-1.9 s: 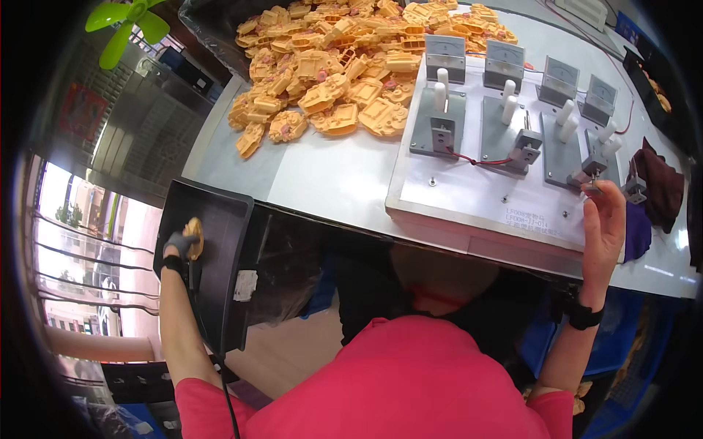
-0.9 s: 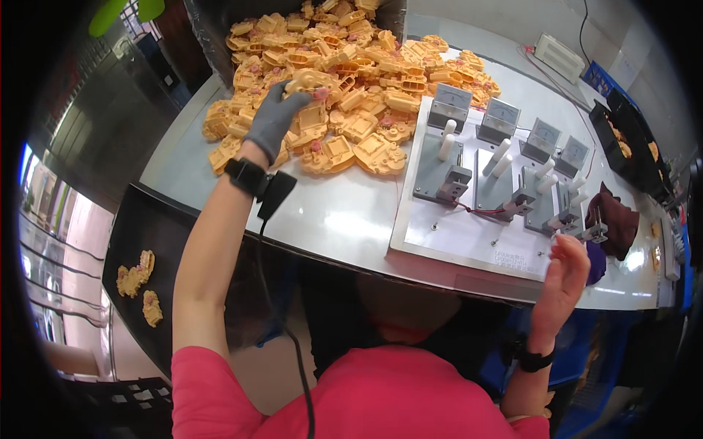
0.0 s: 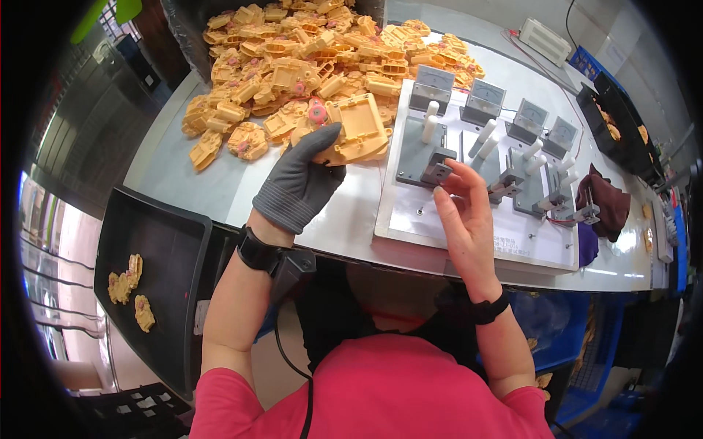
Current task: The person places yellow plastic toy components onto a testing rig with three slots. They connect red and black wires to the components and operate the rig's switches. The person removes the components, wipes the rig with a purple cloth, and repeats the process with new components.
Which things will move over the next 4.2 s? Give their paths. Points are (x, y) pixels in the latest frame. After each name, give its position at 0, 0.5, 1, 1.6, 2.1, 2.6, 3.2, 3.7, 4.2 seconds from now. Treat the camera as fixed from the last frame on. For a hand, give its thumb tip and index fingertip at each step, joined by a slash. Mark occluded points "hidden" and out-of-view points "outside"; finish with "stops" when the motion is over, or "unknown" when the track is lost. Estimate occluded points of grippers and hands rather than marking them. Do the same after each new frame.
yellow plastic toy gearbox: (349, 130) (359, 123) (371, 117) (378, 115) (431, 97) (441, 123) stops
yellow plastic toy gearbox: (369, 145) (369, 145) (369, 145) (369, 145) (369, 145) (363, 149) (358, 154) (352, 150) (433, 227)
left hand: (324, 132)/(331, 118) (327, 107)/(342, 109) (344, 103)/(369, 115) (350, 104)/(383, 123) (434, 109)/(416, 73) (430, 126)/(428, 104) (343, 166)/(349, 143) (330, 163)/(332, 135) (424, 226)/(419, 168)
right hand: (436, 196)/(449, 163) (428, 209)/(434, 180) (426, 212)/(433, 182) (425, 212)/(433, 180) (422, 212)/(431, 180) (432, 205)/(447, 180) (426, 213)/(433, 204) (430, 216)/(445, 192) (457, 235)/(458, 199)

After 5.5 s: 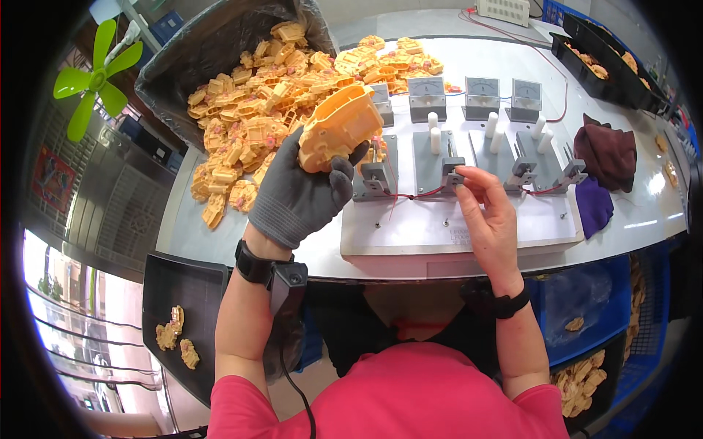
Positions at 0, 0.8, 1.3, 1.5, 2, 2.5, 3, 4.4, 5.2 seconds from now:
yellow plastic toy gearbox: (339, 127) (383, 111) (438, 122) (436, 127) (436, 138) stops
yellow plastic toy gearbox: hidden hidden hidden hidden hidden (297, 197) (290, 215) (432, 172) (422, 105)
left hand: (303, 126)/(352, 129) (374, 121)/(374, 84) (427, 128)/(435, 101) (430, 134)/(438, 108) (395, 147)/(399, 100) (307, 209)/(297, 182) (293, 233)/(285, 201) (420, 167)/(416, 130) (401, 134)/(422, 96)
right hand: (461, 192)/(460, 170) (451, 200)/(453, 187) (449, 202)/(452, 185) (449, 203)/(453, 185) (471, 190)/(477, 178) (450, 217)/(454, 211) (464, 219)/(466, 211) (445, 228)/(456, 202) (520, 185)/(524, 169)

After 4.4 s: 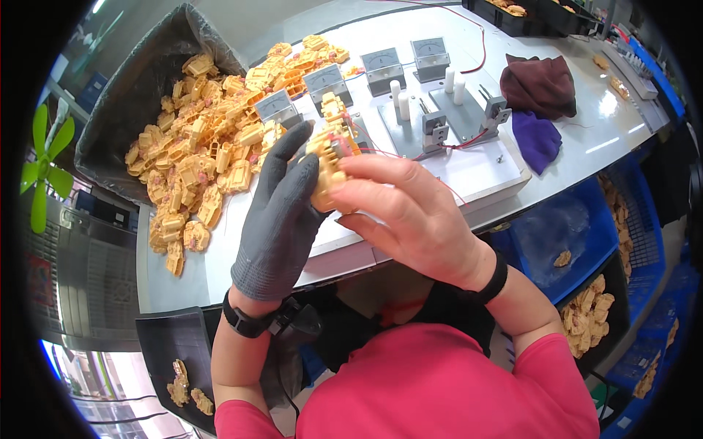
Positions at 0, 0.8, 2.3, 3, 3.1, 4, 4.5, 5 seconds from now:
yellow plastic toy gearbox: (330, 162) (316, 99) (383, 75) (406, 105) stops
left hand: (306, 164)/(306, 126) (300, 134)/(307, 91) (388, 61)/(373, 57) (402, 96)/(391, 77) (373, 109)/(361, 78) (317, 242)/(309, 226) (313, 235)/(308, 224) (312, 233)/(308, 222)
right hand: (353, 214)/(343, 187) (439, 144)/(440, 127) (436, 159)/(442, 146) (443, 145)/(449, 133) (450, 140)/(455, 133) (461, 175)/(460, 171) stops

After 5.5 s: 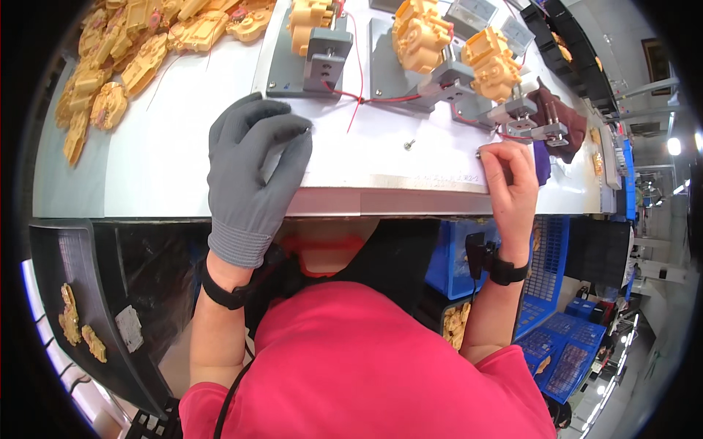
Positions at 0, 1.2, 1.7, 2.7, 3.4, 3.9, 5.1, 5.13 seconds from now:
left hand: (298, 145)/(296, 128) (278, 131)/(278, 111) (315, 142)/(310, 115) (305, 142)/(308, 116) (297, 137)/(299, 116) (285, 140)/(291, 122) stops
right hand: (486, 157)/(489, 151) (508, 124)/(495, 110) (450, 125)/(443, 113) (414, 138)/(409, 126) (414, 138)/(411, 123) (457, 117)/(451, 102) (407, 142)/(407, 129) (406, 143)/(406, 131)

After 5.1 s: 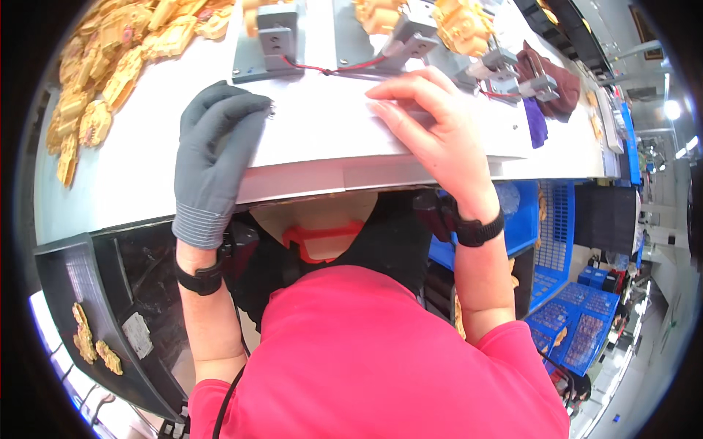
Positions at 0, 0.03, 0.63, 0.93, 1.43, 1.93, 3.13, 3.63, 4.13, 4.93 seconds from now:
right hand: (378, 106)/(377, 93) (378, 108)/(377, 96) (391, 118)/(392, 100) (390, 121)/(391, 110) (386, 125)/(391, 113) (387, 120)/(392, 110) (401, 110)/(408, 94) (405, 105)/(410, 93) (406, 108)/(411, 96) (371, 108)/(386, 108)

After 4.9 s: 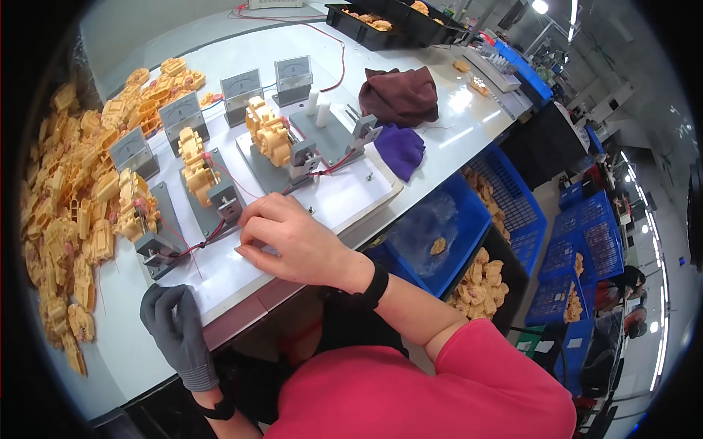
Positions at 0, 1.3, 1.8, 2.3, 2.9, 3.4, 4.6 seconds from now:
left hand: (185, 299)/(180, 294) (186, 297)/(179, 291) (192, 291)/(181, 286) (190, 284)/(182, 277) (190, 292)/(184, 282) (195, 294)/(187, 286) (195, 296)/(188, 287)
right hand: (246, 251)/(254, 245) (252, 250)/(254, 246) (255, 245)/(256, 239) (256, 231)/(256, 223) (258, 240)/(257, 232) (260, 247)/(258, 240) (258, 249)/(257, 243)

